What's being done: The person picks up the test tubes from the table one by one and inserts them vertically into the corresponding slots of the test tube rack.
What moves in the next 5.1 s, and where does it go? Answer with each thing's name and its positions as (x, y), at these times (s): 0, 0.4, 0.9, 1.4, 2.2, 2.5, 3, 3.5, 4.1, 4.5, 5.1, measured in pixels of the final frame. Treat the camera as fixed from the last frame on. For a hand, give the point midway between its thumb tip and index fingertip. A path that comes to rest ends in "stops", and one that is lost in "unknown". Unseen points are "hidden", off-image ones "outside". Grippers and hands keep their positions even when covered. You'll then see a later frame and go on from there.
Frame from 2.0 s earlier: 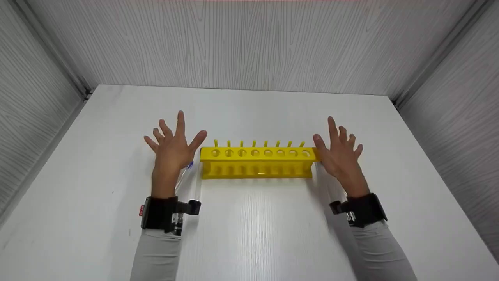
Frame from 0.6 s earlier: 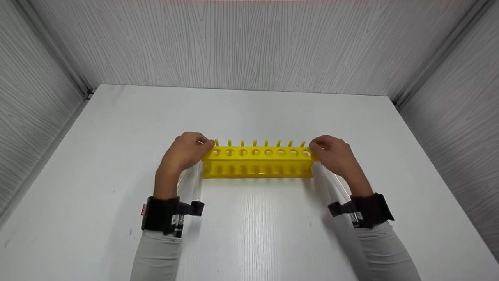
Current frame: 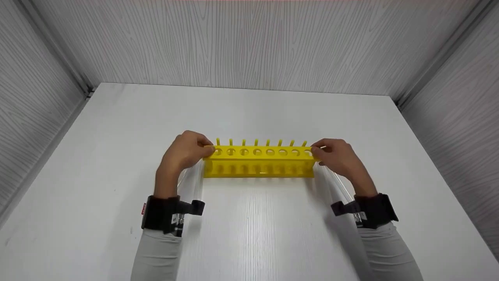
right hand: (308, 145) (308, 146) (308, 146) (308, 146) (308, 146) (312, 142) (324, 146) (330, 156) (330, 165) stops

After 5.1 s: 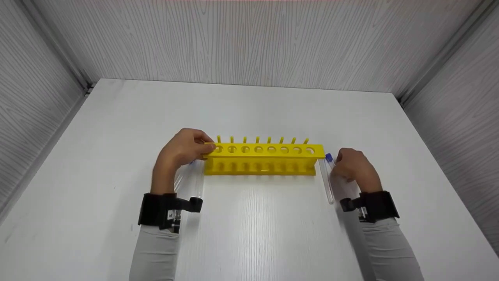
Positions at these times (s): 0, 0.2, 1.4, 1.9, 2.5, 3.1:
clear test tube with blue cap: (340, 176) (340, 176) (339, 170) (337, 165) (336, 156) (333, 148)
right hand: (333, 165) (333, 165) (329, 156) (329, 148) (331, 137) (332, 130)

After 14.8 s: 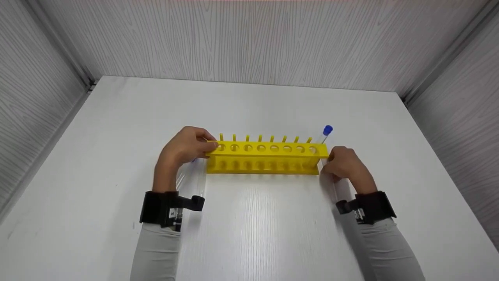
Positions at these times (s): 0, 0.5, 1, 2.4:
clear test tube with blue cap: (330, 176) (334, 172) (336, 167) (339, 150)
right hand: (322, 164) (325, 161) (329, 155) (334, 139)

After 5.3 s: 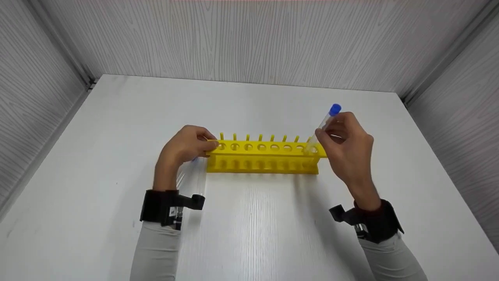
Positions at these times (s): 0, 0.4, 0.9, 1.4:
clear test tube with blue cap: (320, 130) (319, 130) (311, 135) (308, 138)
right hand: (318, 123) (318, 122) (310, 128) (306, 131)

